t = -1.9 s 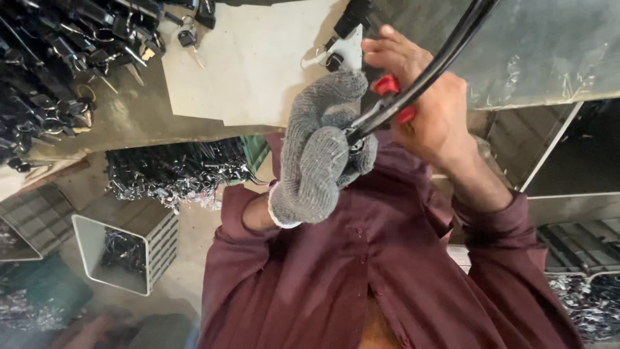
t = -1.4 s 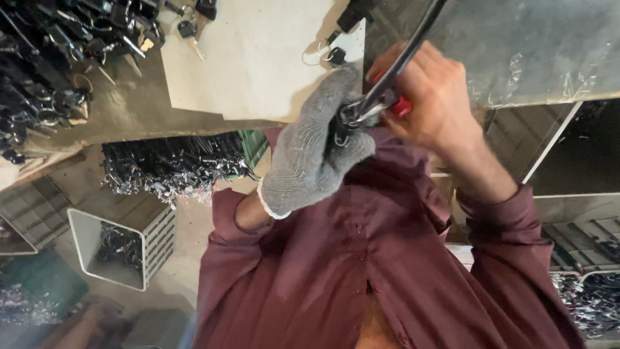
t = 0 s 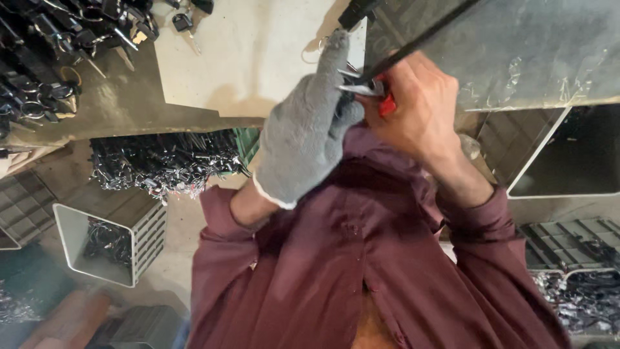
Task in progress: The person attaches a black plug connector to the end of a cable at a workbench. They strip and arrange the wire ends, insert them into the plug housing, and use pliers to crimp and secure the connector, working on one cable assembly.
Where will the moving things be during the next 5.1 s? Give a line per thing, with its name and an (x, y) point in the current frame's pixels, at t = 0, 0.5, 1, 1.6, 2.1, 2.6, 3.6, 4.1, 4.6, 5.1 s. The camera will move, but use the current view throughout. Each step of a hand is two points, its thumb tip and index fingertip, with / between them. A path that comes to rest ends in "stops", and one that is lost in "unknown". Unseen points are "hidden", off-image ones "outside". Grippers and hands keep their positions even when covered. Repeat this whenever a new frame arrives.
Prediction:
red-handled pliers: (378, 94) (400, 71) (438, 30) stops
black key switch with cable: (387, 63) (167, 32) stops
black key switch with cable: (356, 11) (339, 26) (319, 46) (300, 141) (424, 150) (405, 126) (300, 92) (308, 68) (295, 154) (295, 36)
left hand: (327, 115)/(315, 65) (360, 45)/outside (293, 72)/(309, 61) (269, 103)/(278, 72) (377, 163)/(380, 145) (370, 163)/(385, 138) (367, 119)/(349, 82) (357, 112)/(348, 87) (343, 169)/(353, 143) (304, 79)/(315, 46)

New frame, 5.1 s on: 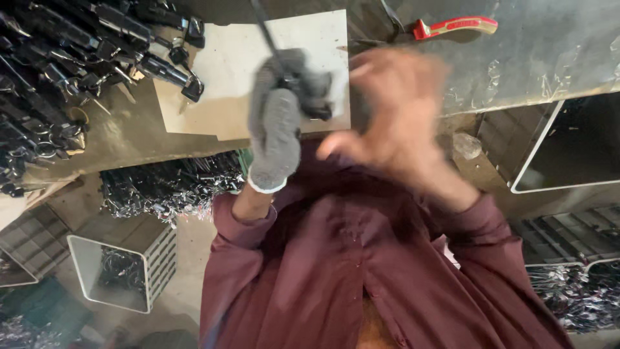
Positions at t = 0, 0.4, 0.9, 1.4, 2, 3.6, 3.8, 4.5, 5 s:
red-handled pliers: (420, 33) (449, 54) (365, 115) (368, 114) (364, 119) (391, 53) stops
black key switch with cable: (279, 63) (367, 78) (378, 104) (356, 89) (369, 79) (105, 50) stops
black key switch with cable: hidden hidden hidden hidden hidden hidden (352, 73) (315, 184) (410, 211)
left hand: (292, 100)/(301, 68) (327, 127)/(338, 104) (332, 149)/(329, 94) (350, 149)/(322, 89) (332, 125)/(316, 95) (334, 19)/outside (322, 118)/(331, 93) (306, 157)/(303, 138) (399, 201)/(399, 171)
right hand: (326, 125)/(374, 57) (422, 81)/(436, 44) (343, 111)/(364, 91) (355, 110)/(367, 89) (359, 124)/(370, 106) outside outside (328, 201)/(334, 184) (397, 266)/(367, 171)

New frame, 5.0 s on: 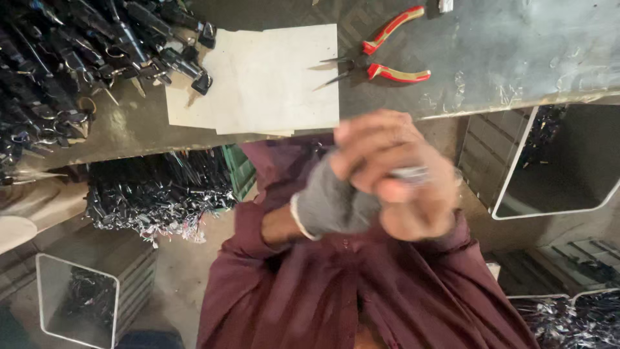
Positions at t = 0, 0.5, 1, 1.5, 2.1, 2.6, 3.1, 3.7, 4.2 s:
red-handled pliers: (372, 59) (372, 59) (372, 59) (372, 59) (372, 59) (372, 59) (376, 62) (368, 81) (360, 88)
black key switch with cable: (387, 179) (366, 115) (287, 111) (268, 118) (305, 85) (289, 105) (317, 63) (377, 66) (354, 60)
left hand: (380, 183)/(379, 154) (348, 130)/(363, 137) (321, 117)/(313, 96) (336, 146)/(322, 119) (345, 146)/(347, 110) (344, 136)/(340, 122) (315, 93)/(327, 82) (332, 107)/(341, 76) (343, 116)/(321, 57)
right hand: (373, 206)/(349, 132) (462, 39)/outside (351, 125)/(341, 96) (344, 143)/(341, 118) (347, 128)/(334, 117) (353, 141)/(334, 112) (359, 94)/(388, 30) (346, 85)/(370, 72) (354, 88)/(360, 73)

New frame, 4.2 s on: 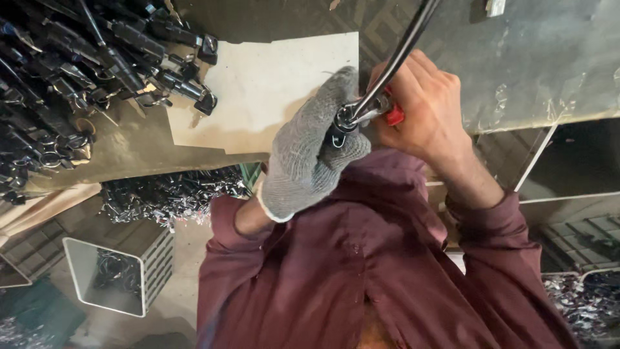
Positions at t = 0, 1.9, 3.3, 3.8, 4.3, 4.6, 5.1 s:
red-handled pliers: (386, 109) (404, 47) stops
black key switch with cable: hidden (394, 21) (412, 172) (332, 115) (325, 119) (296, 128) (298, 99)
left hand: (366, 143)/(342, 82) (384, 99)/(336, 25) (392, 169)/(391, 154) (357, 121)/(365, 115) (359, 127)/(346, 99) (365, 128)/(355, 108) (371, 125)/(351, 90)
right hand: (376, 99)/(384, 85) (451, 22)/outside (419, 198)/(387, 184) (510, 92)/(565, 51) (372, 109)/(393, 70) (368, 118)/(369, 89) (376, 115)/(367, 104)

